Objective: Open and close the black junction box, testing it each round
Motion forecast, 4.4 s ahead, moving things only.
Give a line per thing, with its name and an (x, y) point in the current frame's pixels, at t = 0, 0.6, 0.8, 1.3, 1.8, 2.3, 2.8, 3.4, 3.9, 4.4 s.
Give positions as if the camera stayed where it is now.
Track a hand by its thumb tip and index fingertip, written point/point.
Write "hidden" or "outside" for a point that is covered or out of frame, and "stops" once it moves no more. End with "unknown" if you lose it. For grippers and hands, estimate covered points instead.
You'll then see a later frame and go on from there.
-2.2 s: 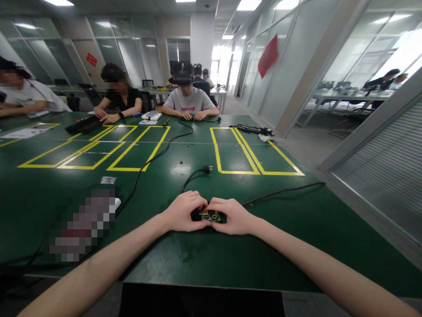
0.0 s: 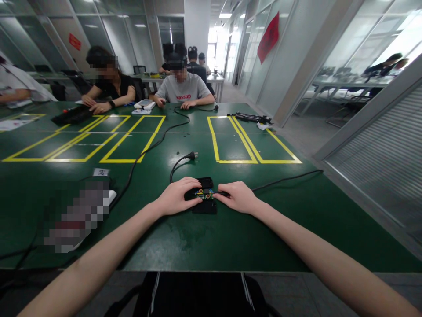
left hand: (200, 199)/(204, 189) (198, 194)/(200, 185) (192, 191)/(192, 188) (192, 203)/(192, 204) (193, 201)/(189, 204) (193, 197)/(190, 204) (192, 197)/(195, 184) (197, 203)/(200, 177) stops
right hand: (212, 195)/(220, 198) (211, 193)/(220, 197) (212, 192)/(220, 196) (213, 205)/(220, 207) (216, 193)/(223, 202) (216, 197)/(225, 202) (217, 184)/(213, 181) (215, 185)/(215, 190) (214, 187)/(213, 180) (214, 183)/(211, 178)

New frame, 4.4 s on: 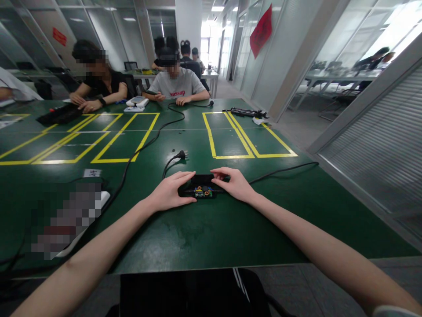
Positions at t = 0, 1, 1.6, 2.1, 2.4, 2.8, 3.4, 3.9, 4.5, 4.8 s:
black junction box lid: (202, 180) (203, 182) (205, 188) stops
left hand: (194, 200)/(197, 173) (195, 201)/(199, 180) (196, 201)/(198, 191) (196, 202)/(199, 191) (195, 202)/(198, 192) (195, 202)/(198, 192) (196, 202)/(196, 196) (197, 201)/(196, 193) (200, 198)/(203, 187) (202, 198)/(203, 188)
right hand: (212, 180)/(208, 174) (212, 181)/(212, 179) (218, 196)/(217, 193) (214, 201)/(218, 196) (213, 201)/(218, 195) (213, 202)/(216, 196) (212, 204)/(213, 195) (212, 205)/(214, 194) (210, 198)/(207, 188) (209, 196)/(206, 189)

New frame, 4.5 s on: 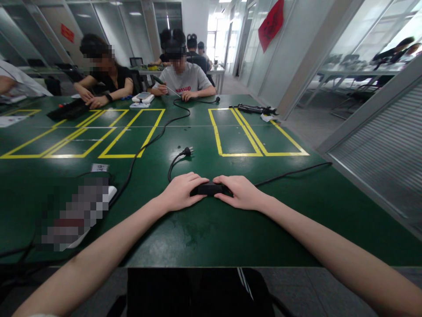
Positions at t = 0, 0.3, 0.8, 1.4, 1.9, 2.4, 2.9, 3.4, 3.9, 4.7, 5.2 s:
black junction box with circuit board and power cord: (210, 189) (209, 189) (211, 193) (215, 195) (213, 189) (214, 187) (214, 189) (214, 190) (232, 165) (286, 145) (290, 148)
black junction box lid: (210, 187) (209, 186) (211, 190) (215, 192) (214, 186) (213, 184) (214, 187) (214, 186) (232, 162) (287, 143) (290, 146)
left hand: (205, 195)/(209, 184) (208, 195)/(209, 186) (213, 200)/(208, 191) (213, 202)/(205, 195) (211, 191)/(213, 186) (210, 192)/(212, 179) (211, 195)/(208, 188) (211, 193)/(206, 189) (204, 186)/(211, 178) (206, 193)/(210, 190) (206, 193)/(210, 190)
right hand: (216, 195)/(213, 186) (215, 194)/(212, 186) (211, 199)/(213, 191) (212, 204)/(218, 196) (220, 189)/(212, 183) (223, 187)/(213, 181) (217, 194)/(213, 186) (215, 199)/(202, 188) (231, 170)/(224, 155) (279, 145)/(288, 136) (285, 147)/(293, 142)

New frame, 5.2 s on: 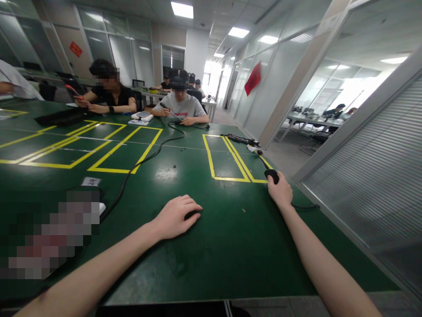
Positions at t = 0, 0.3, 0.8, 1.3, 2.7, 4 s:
black junction box with circuit board and power cord: (272, 177) (267, 180) (270, 181) (271, 182) (207, 220) (209, 219)
black junction box lid: (272, 175) (269, 179) (275, 177) hidden (210, 201) (210, 201)
left hand: (199, 215)/(203, 212) (199, 215)/(203, 213) (199, 214)/(203, 213) (199, 214)/(202, 213) (205, 230)/(205, 214) (203, 231)/(199, 217)
right hand: (269, 176)/(275, 172) (263, 181)/(267, 175) (273, 179)/(278, 178) (262, 180)/(270, 183) (206, 230)/(201, 220) (210, 226)/(204, 218)

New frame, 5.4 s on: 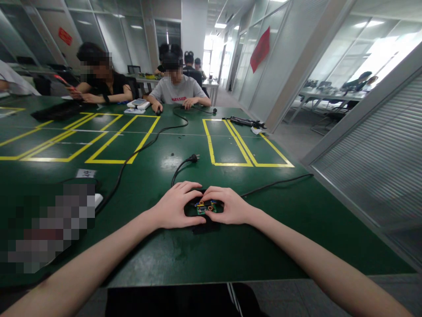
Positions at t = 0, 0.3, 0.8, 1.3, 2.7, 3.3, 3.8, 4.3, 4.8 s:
black junction box with circuit board and power cord: (206, 208) (203, 201) (203, 200) (201, 198) (202, 202) stops
left hand: (204, 221)/(204, 200) (199, 204)/(200, 197) (195, 202)/(195, 198) (194, 200)/(194, 196) (189, 200)/(192, 202) (190, 202)/(191, 205) (191, 200)/(188, 207) (192, 212)/(195, 185) (194, 213)/(200, 180)
right hand: (205, 213)/(200, 206) (201, 206)/(198, 199) (203, 209)/(198, 195) (205, 201)/(201, 188) (217, 201)/(217, 203) (212, 197)/(220, 204) (211, 198)/(220, 203) (213, 188)/(212, 185) (211, 193)/(211, 187)

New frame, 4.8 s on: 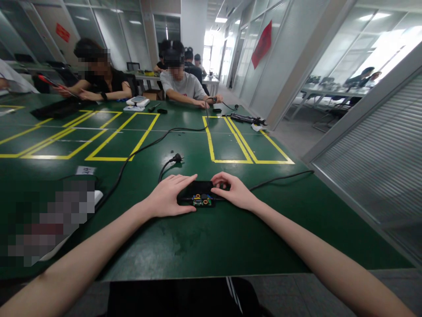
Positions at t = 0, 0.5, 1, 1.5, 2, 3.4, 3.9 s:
black junction box lid: (202, 187) (203, 186) (204, 188) (203, 191) (203, 196) (202, 197) (206, 199)
left hand: (194, 209)/(199, 177) (193, 209)/(200, 177) (194, 208)/(200, 182) (195, 208)/(199, 191) (194, 206)/(193, 201) (203, 206)/(197, 200) (200, 204)/(202, 198)
right hand: (211, 190)/(210, 184) (212, 188)/(207, 181) (212, 190)/(208, 183) (212, 195)/(213, 192) (208, 209)/(211, 197) (200, 209)/(210, 201) (205, 203)/(202, 198)

